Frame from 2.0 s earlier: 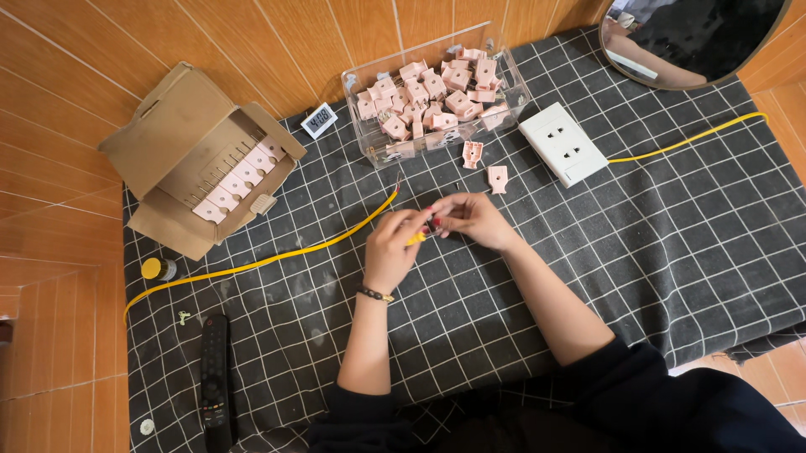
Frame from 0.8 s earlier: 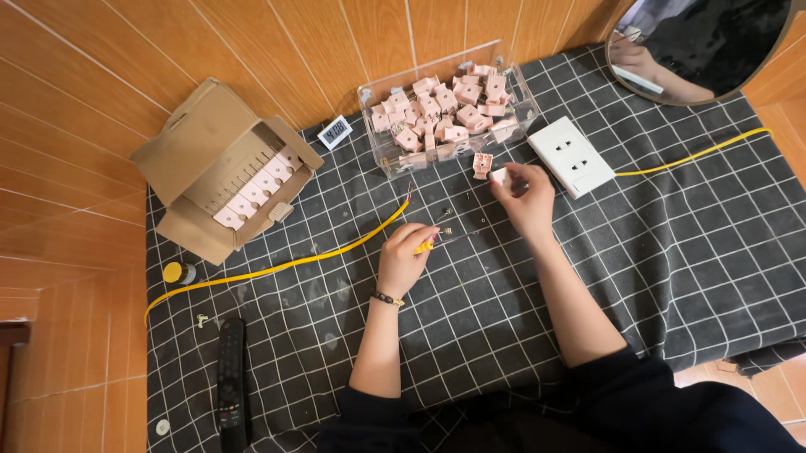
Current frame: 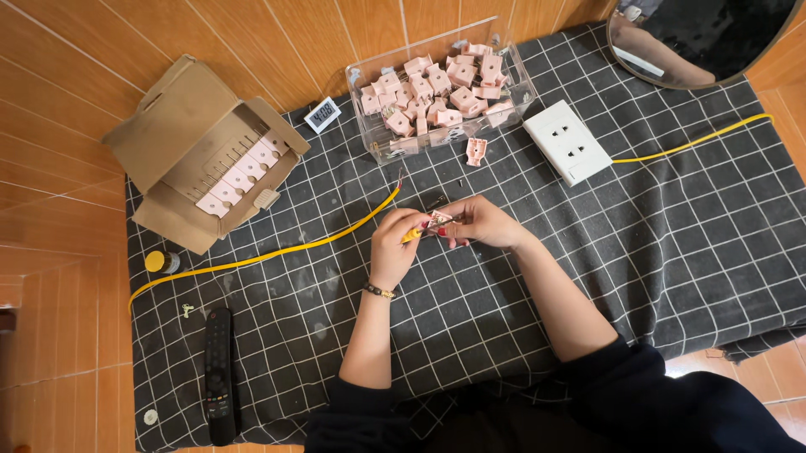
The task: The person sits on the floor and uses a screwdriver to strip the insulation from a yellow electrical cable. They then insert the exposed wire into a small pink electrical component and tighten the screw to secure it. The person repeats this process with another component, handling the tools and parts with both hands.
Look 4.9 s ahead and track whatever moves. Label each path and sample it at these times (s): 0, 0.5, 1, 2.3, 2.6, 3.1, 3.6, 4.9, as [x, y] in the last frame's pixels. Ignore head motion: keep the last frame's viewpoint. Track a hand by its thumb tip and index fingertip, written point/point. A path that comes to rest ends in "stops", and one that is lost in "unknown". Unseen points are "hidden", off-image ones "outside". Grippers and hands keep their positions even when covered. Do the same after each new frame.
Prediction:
yellow-handled screwdriver: [417, 233] [418, 237] [418, 237] [423, 215] stops
pink plug casing base half: [440, 221] [440, 228] [441, 227] [475, 178] [474, 181] stops
metal plug prong: [431, 224] hidden hidden [462, 168] stops
right hand: [437, 233]/[424, 218] [431, 235]/[420, 225] [432, 232]/[422, 224] [466, 184]/[466, 165] [465, 185]/[464, 167] [467, 187]/[466, 170] stops

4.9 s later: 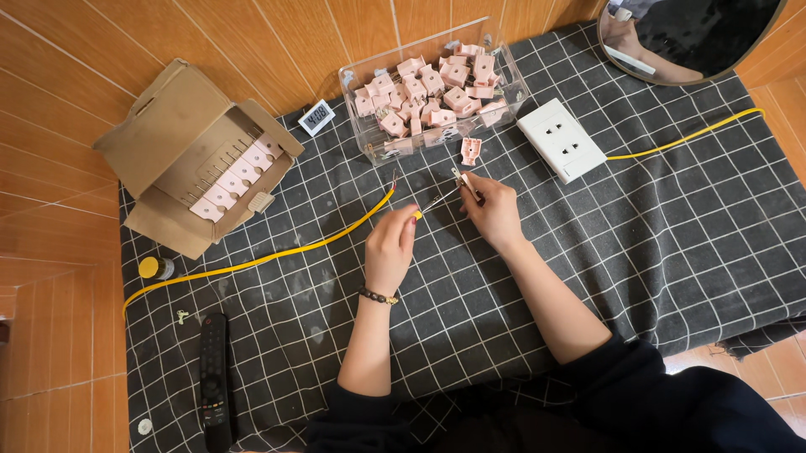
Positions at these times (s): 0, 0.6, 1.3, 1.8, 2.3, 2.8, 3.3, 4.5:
yellow-handled screwdriver: [418, 214] [418, 214] [399, 214] [407, 203] stops
pink plug casing base half: [467, 184] [467, 184] [449, 194] [450, 195] [447, 200] [441, 215] [439, 225] [469, 178]
metal plug prong: [456, 174] [455, 174] [444, 180] [444, 182] [443, 186] [432, 201] hidden hidden
metal plug prong: hidden hidden hidden [422, 209] [425, 213] [424, 219] [427, 228] hidden
left hand: [411, 218]/[418, 206] [415, 219]/[421, 201] [399, 221]/[396, 211] [414, 217]/[415, 205] [415, 219]/[422, 211] [409, 218]/[421, 218] [417, 223]/[429, 225] [393, 216]/[397, 206]
right hand: [464, 189]/[462, 176] [464, 190]/[461, 176] [446, 188]/[435, 194] [447, 191]/[432, 196] [443, 198]/[429, 202] [436, 212]/[432, 223] [432, 230]/[429, 234] [464, 177]/[463, 167]

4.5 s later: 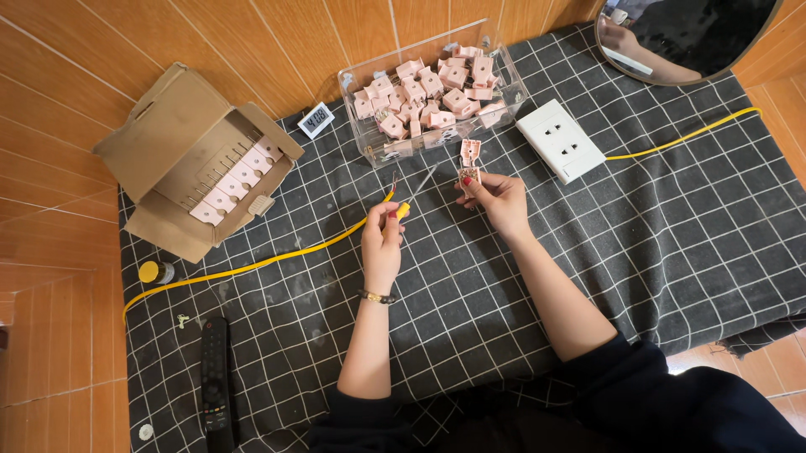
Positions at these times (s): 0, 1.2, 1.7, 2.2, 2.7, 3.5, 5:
left hand: [393, 217]/[397, 207] [395, 213]/[406, 219] [393, 212]/[404, 217] [399, 211]/[404, 214] [412, 219]/[413, 207] [404, 217]/[399, 201] [405, 220]/[404, 209]
right hand: [464, 177]/[462, 168] [458, 185]/[459, 172] [454, 186]/[454, 173] [453, 187]/[455, 174] [459, 187]/[459, 174] [461, 190]/[461, 177] [476, 181]/[480, 173]

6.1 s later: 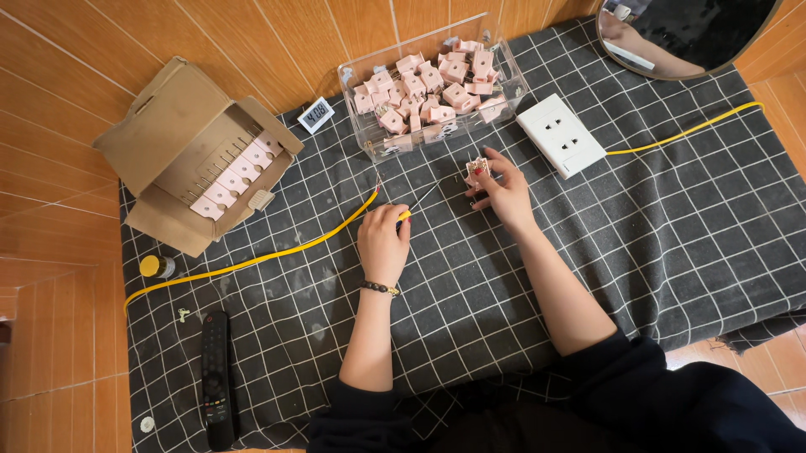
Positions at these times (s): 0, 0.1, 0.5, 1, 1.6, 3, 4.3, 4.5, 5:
pink plug casing base half: [477, 171] [477, 172] [482, 169] [457, 192] [451, 199] [432, 214] [424, 217] stops
pink plug casing cover half: [475, 180] [475, 182] [474, 183] [450, 209] [448, 219] [431, 213] [424, 215] stops
small dark screw: hidden hidden hidden hidden hidden [455, 179] [455, 179] [453, 181] [433, 211]
left hand: [406, 221]/[405, 208] [406, 221]/[405, 208] [406, 222]/[405, 209] [432, 219]/[427, 203] [451, 234]/[441, 220] [437, 226]/[429, 198] [416, 212]/[411, 210] [421, 213]/[414, 211] [413, 210]/[411, 208]
right hand: [477, 172]/[470, 173] [475, 171]/[468, 174] [480, 166]/[474, 174] [460, 191]/[448, 195] [452, 197]/[439, 206] [439, 203]/[422, 207] [462, 184]/[460, 172] [457, 186]/[457, 178] [434, 216]/[435, 207]

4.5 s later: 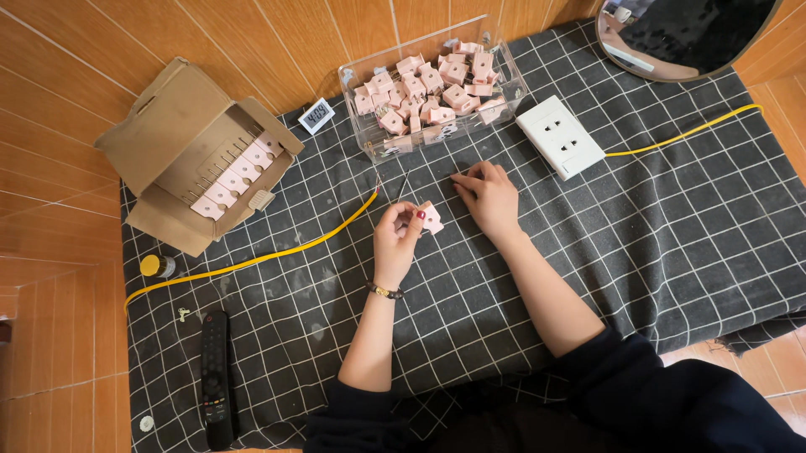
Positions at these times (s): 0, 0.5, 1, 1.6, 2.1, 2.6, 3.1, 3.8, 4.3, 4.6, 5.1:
pink plug casing base half: [428, 219] [425, 218] [425, 215] [428, 217] [429, 219] [419, 214] [422, 216] [435, 226] [429, 222] [429, 219] [453, 184]
pink plug casing cover half: [428, 218] [425, 216] [425, 212] [428, 214] [429, 216] [419, 213] [422, 214] [435, 225] [429, 221] [429, 218] [453, 183]
small dark screw: [453, 181] [434, 211] [426, 221] hidden hidden hidden hidden hidden hidden hidden hidden
left hand: [421, 213]/[415, 211] [414, 210]/[412, 209] [420, 212]/[416, 210] [420, 210]/[417, 210] [420, 212]/[418, 211] [405, 207]/[407, 207] [407, 208]/[408, 208] [423, 216]/[423, 214] [418, 214]/[417, 211] [420, 214]/[417, 211] [401, 230]/[391, 211]
right hand: [457, 187]/[457, 179] [434, 216]/[436, 208] [425, 226]/[429, 219] [421, 229]/[419, 213] [423, 221]/[423, 221] [472, 204]/[470, 190] [472, 209]/[470, 204] [437, 217]/[430, 220] [435, 222]/[427, 215] [428, 231]/[423, 216] [454, 192]/[450, 187]

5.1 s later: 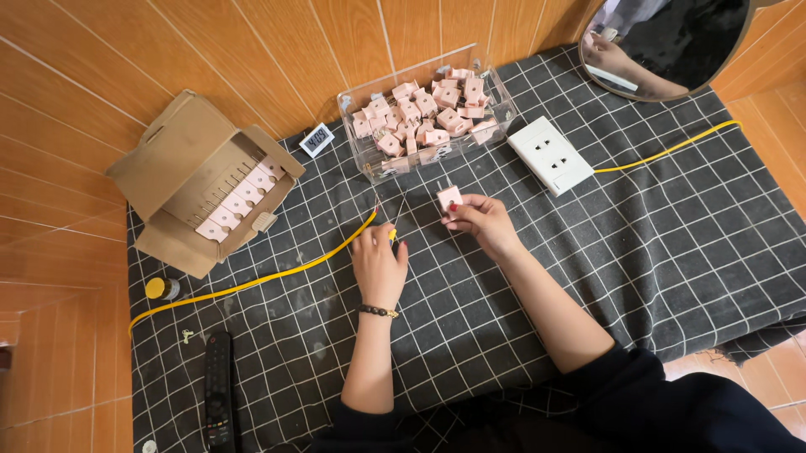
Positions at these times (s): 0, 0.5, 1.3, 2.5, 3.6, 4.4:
yellow-handled screwdriver: [393, 232] [400, 226] [416, 234] [417, 232] [416, 232] [420, 224]
left hand: [400, 245]/[390, 227] [405, 233]/[396, 221] [418, 241]/[416, 228] [407, 234]/[407, 223] [406, 235]/[405, 222] [416, 234]/[423, 225]
right hand: [450, 207]/[447, 203] [455, 200]/[455, 191] [454, 200]/[459, 190] [453, 206]/[465, 194] stops

